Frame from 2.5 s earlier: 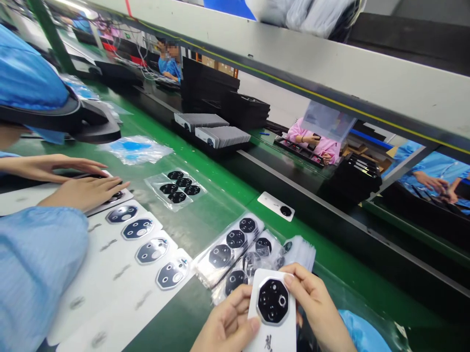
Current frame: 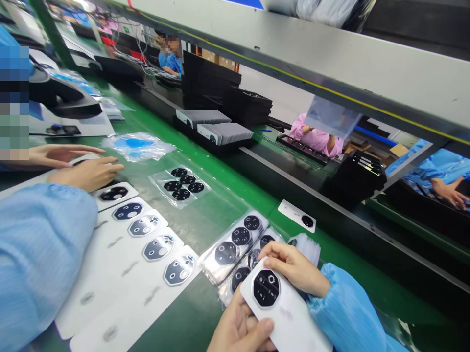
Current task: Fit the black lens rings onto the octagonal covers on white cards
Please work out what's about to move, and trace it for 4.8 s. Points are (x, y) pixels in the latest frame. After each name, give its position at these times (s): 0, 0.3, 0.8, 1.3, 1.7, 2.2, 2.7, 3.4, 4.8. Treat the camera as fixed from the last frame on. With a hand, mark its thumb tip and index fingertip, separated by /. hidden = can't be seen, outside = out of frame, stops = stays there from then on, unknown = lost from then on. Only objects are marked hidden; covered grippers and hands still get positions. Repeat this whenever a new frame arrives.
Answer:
white phone back card with black octagonal lens: (284, 312) (283, 313) (284, 314) (279, 312) (269, 321) (268, 324) (268, 325) (266, 328) (257, 338)
left hand: (275, 317)/(261, 268) (275, 317)/(262, 269) (275, 318)/(262, 271) (266, 300)/(266, 287) (263, 296)/(267, 290) (264, 295)/(268, 292) (264, 295)/(267, 292) (265, 294)/(271, 290) (266, 297)/(272, 293)
right hand: (261, 259)/(261, 264) (260, 260)/(260, 265) (259, 261)/(258, 266) (272, 253)/(271, 258) (286, 268)/(285, 273) (289, 274)/(286, 279) (289, 274)/(287, 280) (291, 282)/(290, 285) (297, 308)/(301, 303)

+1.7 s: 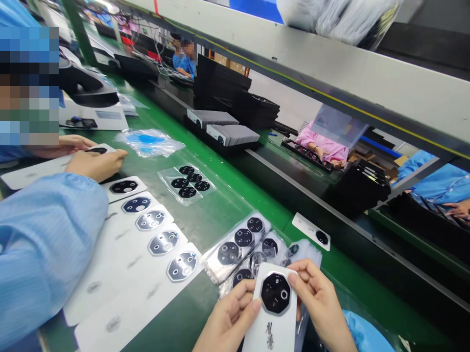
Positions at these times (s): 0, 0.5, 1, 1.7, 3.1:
white phone back card with black octagonal lens: (270, 325) (269, 327) (269, 328) (268, 331) (257, 341)
right hand: (290, 273)/(287, 278) (292, 278)/(288, 283) (292, 278)/(289, 285) (294, 286)/(292, 290) (298, 314)/(302, 309)

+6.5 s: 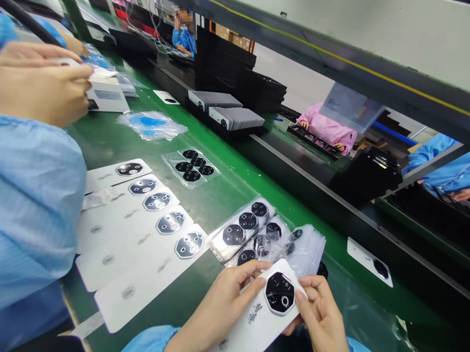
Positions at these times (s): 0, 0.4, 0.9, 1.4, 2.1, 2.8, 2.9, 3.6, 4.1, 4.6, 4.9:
white phone back card with black octagonal lens: (256, 316) (257, 315) (256, 315) (258, 311) (259, 310) (258, 310) (258, 309) (266, 313) outside outside outside
left hand: (267, 276)/(274, 271) (266, 277)/(275, 273) (267, 276)/(275, 268) (267, 275)/(272, 265) (268, 274)/(271, 265) (268, 272)/(272, 264) (270, 272)/(274, 265) (271, 277)/(269, 260) outside/(303, 319) outside outside
right hand: (298, 288)/(301, 286) (298, 288)/(302, 286) (297, 285)/(301, 285) (299, 284)/(302, 281) (298, 284)/(301, 280) (300, 285)/(301, 280) (300, 285)/(301, 280) (302, 279)/(304, 274) (332, 321)/(326, 305) outside outside

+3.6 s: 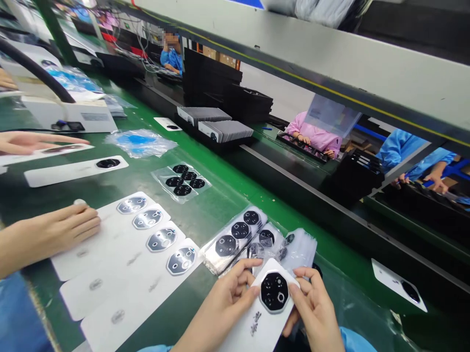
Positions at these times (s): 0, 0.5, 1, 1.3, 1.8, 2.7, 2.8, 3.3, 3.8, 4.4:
white phone back card with black octagonal lens: (259, 320) outside outside outside hidden hidden hidden hidden hidden outside
left hand: (263, 283)/(261, 267) outside/(295, 321) outside outside unknown
right hand: (292, 281)/(295, 277) (320, 319)/(316, 305) outside outside unknown

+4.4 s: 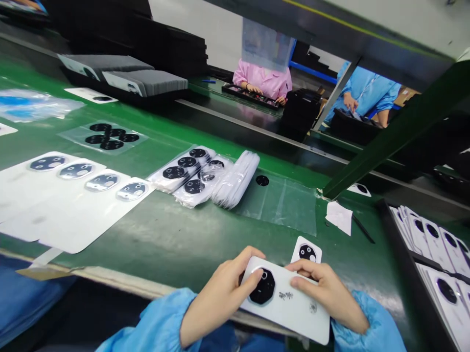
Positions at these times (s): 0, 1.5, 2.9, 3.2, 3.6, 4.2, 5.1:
white phone back card with black octagonal lens: (285, 298) (289, 251) (289, 251) (289, 250) (289, 249) (289, 250) (285, 251)
left hand: (262, 270)/(262, 271) (276, 224)/(271, 231) (275, 224)/(272, 232) (275, 224)/(271, 232) (275, 223)/(271, 231) (276, 223)/(271, 232) (272, 228)/(267, 230)
right hand: (289, 279)/(282, 278) (292, 237)/(287, 238) (291, 236)/(287, 240) (292, 236)/(287, 240) (292, 235)/(286, 239) (292, 235)/(287, 239) (289, 238)/(284, 238)

